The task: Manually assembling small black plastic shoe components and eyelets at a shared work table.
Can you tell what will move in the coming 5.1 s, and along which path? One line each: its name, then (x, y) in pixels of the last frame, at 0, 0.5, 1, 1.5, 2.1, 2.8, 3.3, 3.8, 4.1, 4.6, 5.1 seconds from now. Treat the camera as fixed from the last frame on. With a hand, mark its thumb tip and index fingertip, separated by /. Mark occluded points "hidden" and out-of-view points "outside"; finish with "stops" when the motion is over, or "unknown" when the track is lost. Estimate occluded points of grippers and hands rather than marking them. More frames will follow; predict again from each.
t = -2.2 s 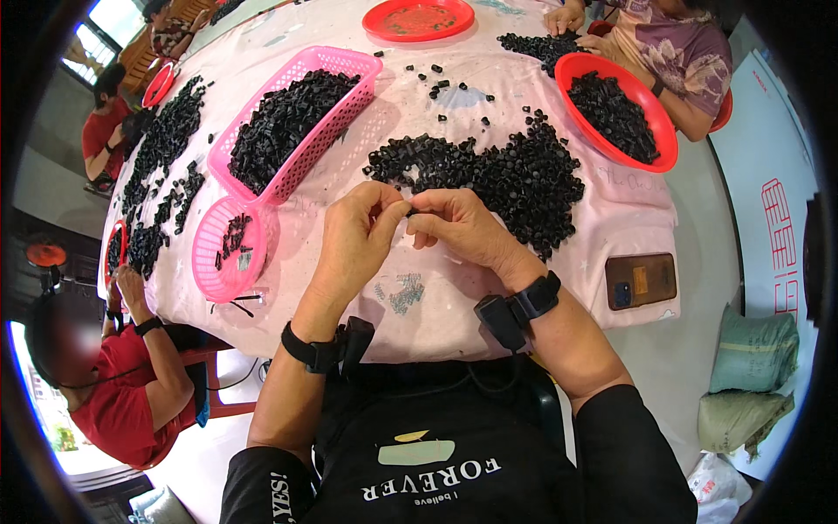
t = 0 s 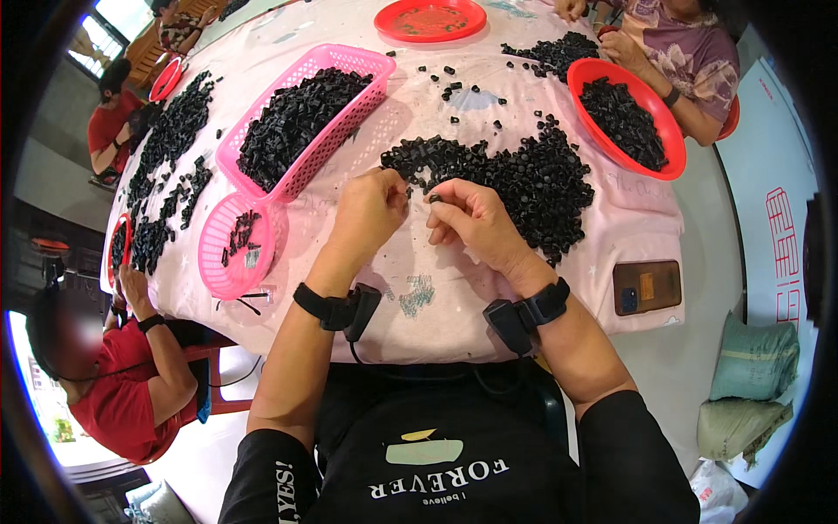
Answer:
left hand: (395, 195)/(399, 192) (405, 196)/(414, 187) (407, 195)/(418, 181) (425, 186)/(429, 174) (425, 178)/(423, 175) (410, 201)/(413, 192) (412, 197)/(414, 185) (422, 199)/(426, 192) stops
right hand: (434, 206)/(424, 203) (443, 198)/(429, 188) (448, 193)/(437, 182) (440, 198)/(437, 192) (439, 198)/(438, 199) (441, 198)/(435, 192) (432, 207)/(427, 204) (428, 207)/(425, 216) (427, 211)/(423, 215) (428, 214)/(420, 210) (434, 203)/(423, 211)

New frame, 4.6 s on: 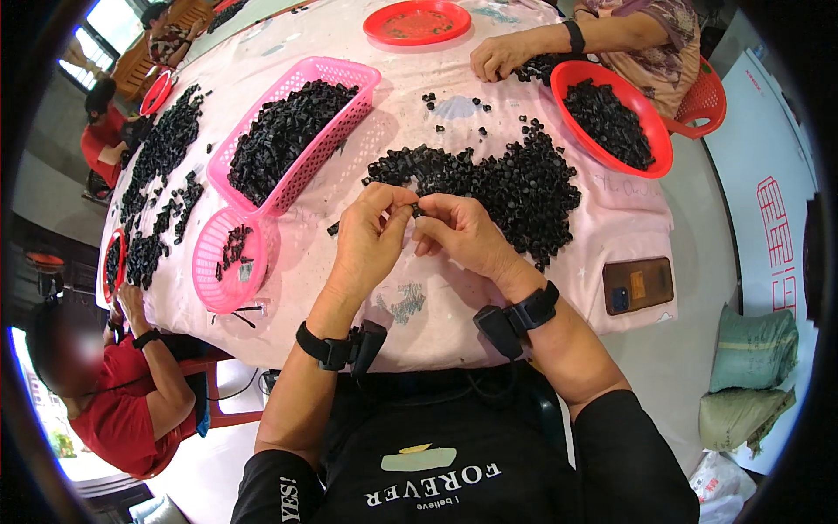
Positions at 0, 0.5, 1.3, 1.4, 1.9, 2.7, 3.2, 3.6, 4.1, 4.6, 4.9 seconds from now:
small heap of black plastic parts: (418, 166) (418, 166) (418, 166) (418, 166) (418, 166) (418, 166) (418, 166) (418, 166) (418, 166) (449, 177) (465, 183)
left hand: (406, 209)/(412, 203) (409, 211)/(413, 203) (425, 227)/(420, 192) (426, 227)/(421, 192) (426, 222)/(424, 191) (428, 224)/(423, 203) (423, 233)/(419, 211) (320, 161)/(304, 136) (399, 204)/(412, 187) (435, 169)/(452, 161) (459, 173)/(484, 161)
right hand: (416, 223)/(408, 219) (421, 211)/(411, 219) (423, 208)/(413, 218) (424, 208)/(414, 219) (427, 204)/(418, 217) (430, 206)/(419, 217) (427, 212)/(415, 224) (456, 176)/(446, 171) (446, 189)/(438, 187) (408, 256)/(404, 254) (414, 242)/(404, 241)

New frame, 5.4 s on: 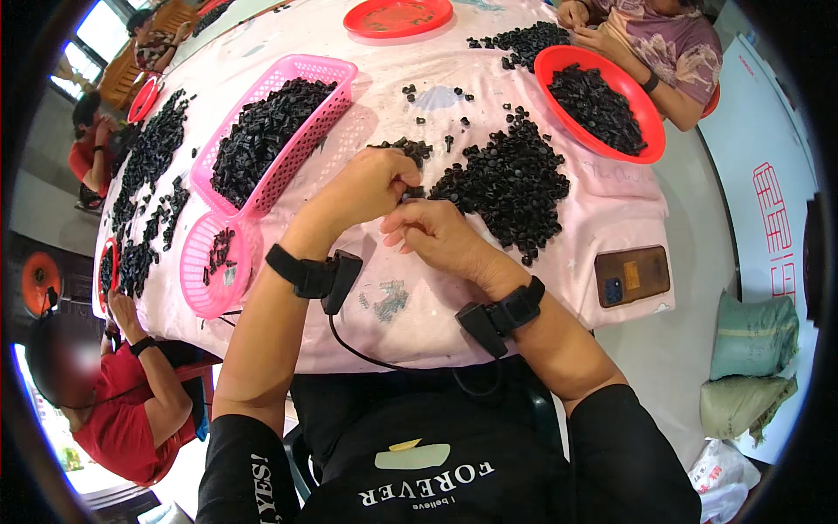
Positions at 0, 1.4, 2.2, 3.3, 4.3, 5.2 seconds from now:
small heap of black plastic parts: (411, 157) (387, 159) (389, 158) (386, 166) stops
left hand: (397, 187)/(409, 183) (411, 187)/(431, 169) (390, 186)/(407, 169) (434, 252)/(458, 244) (432, 218)/(448, 200) (366, 204)/(376, 195)
right hand: (405, 230)/(385, 230) (495, 151)/(479, 152) (482, 152)/(484, 138) (515, 146)/(499, 133) (511, 148)/(492, 133) (430, 180)/(419, 160)

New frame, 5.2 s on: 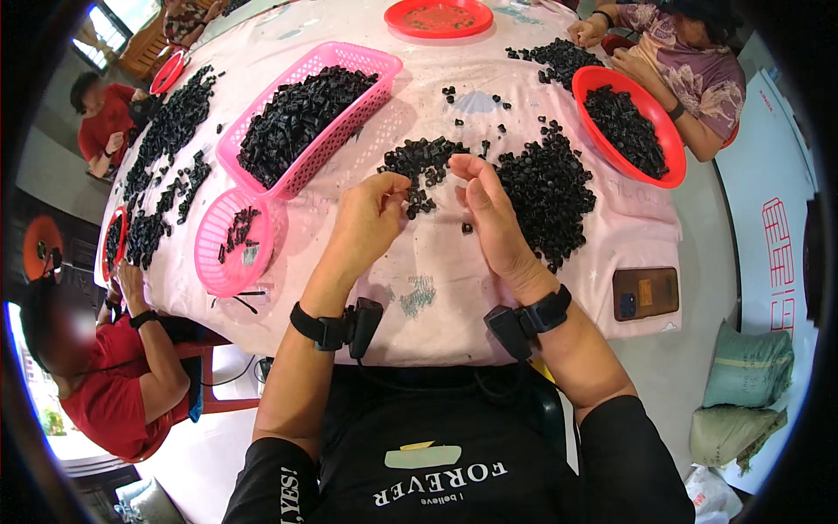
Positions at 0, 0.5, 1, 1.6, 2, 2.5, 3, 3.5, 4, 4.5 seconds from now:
small black plastic shell: hidden hidden hidden hidden (439, 204) (433, 207) (459, 184) (455, 186) (451, 191) (486, 169)
small heap of black plastic parts: (422, 161) (435, 158) (456, 160) (441, 171) (426, 169) (414, 165) stops
left hand: (398, 198)/(407, 190) (408, 166)/(408, 152) (444, 158)/(458, 145) (430, 172)/(448, 162) (397, 194)/(408, 152) (429, 215)/(425, 172) (388, 218)/(394, 219) (404, 220)/(405, 207) (410, 230)/(405, 218) (391, 228)/(390, 225)
right hand: (470, 180)/(455, 160) (438, 214)/(436, 199) (438, 223)/(431, 212) (439, 216)/(435, 212) (440, 211)/(437, 201) (439, 218)/(430, 195) (455, 189)/(453, 189) (454, 187)/(447, 187) (449, 190)/(444, 192) (486, 169)/(475, 168)

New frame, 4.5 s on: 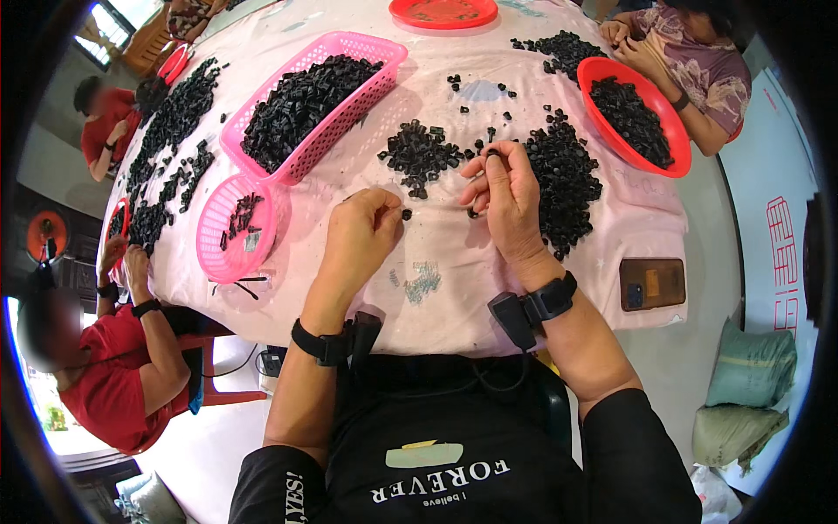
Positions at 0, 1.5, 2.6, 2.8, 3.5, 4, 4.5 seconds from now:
small black plastic shell: (492, 155) (531, 147) (446, 183) (445, 184) (443, 188) (426, 220) (429, 225)
small black plastic insert: hidden (465, 200) (412, 198) (404, 205) (403, 211) hidden hidden
left hand: (396, 214)/(395, 211) (462, 211)/(471, 190) (408, 200)/(411, 197) (401, 209)/(404, 205) (384, 271)/(390, 265) (405, 237)/(403, 231) (404, 228)/(405, 222)
right hand: (492, 155)/(481, 153) (532, 146)/(520, 141) (446, 191)/(440, 187) (447, 189)/(441, 189) (442, 195)/(439, 192) (422, 231)/(429, 217) (426, 237)/(429, 223)

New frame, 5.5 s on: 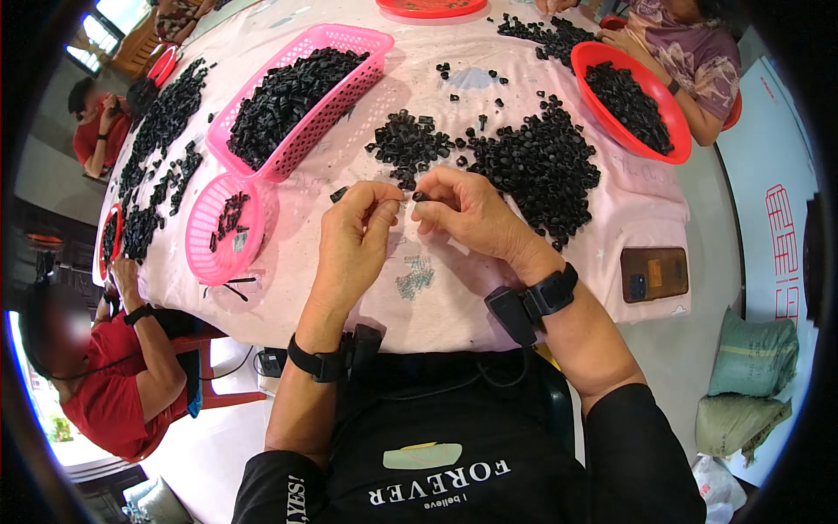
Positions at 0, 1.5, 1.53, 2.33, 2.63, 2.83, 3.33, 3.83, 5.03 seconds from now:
small black plastic shell: (419, 196) (417, 197) (417, 197) (422, 197) (423, 198) (421, 198) (422, 194) (451, 156) (416, 201)
left hand: (391, 205)/(397, 199) (401, 195)/(402, 186) (404, 195)/(404, 186) (412, 193)/(407, 197) (412, 190)/(402, 197) (408, 193)/(402, 196) (390, 251)/(387, 247) (386, 219)/(384, 218) (394, 204)/(391, 202)
right hand: (417, 211)/(415, 202) (417, 211)/(412, 202) (417, 211)/(412, 201) (420, 209)/(414, 202) (420, 210)/(416, 202) (420, 211)/(416, 203) (422, 205)/(416, 196) (447, 161)/(439, 164) (420, 207)/(414, 203)

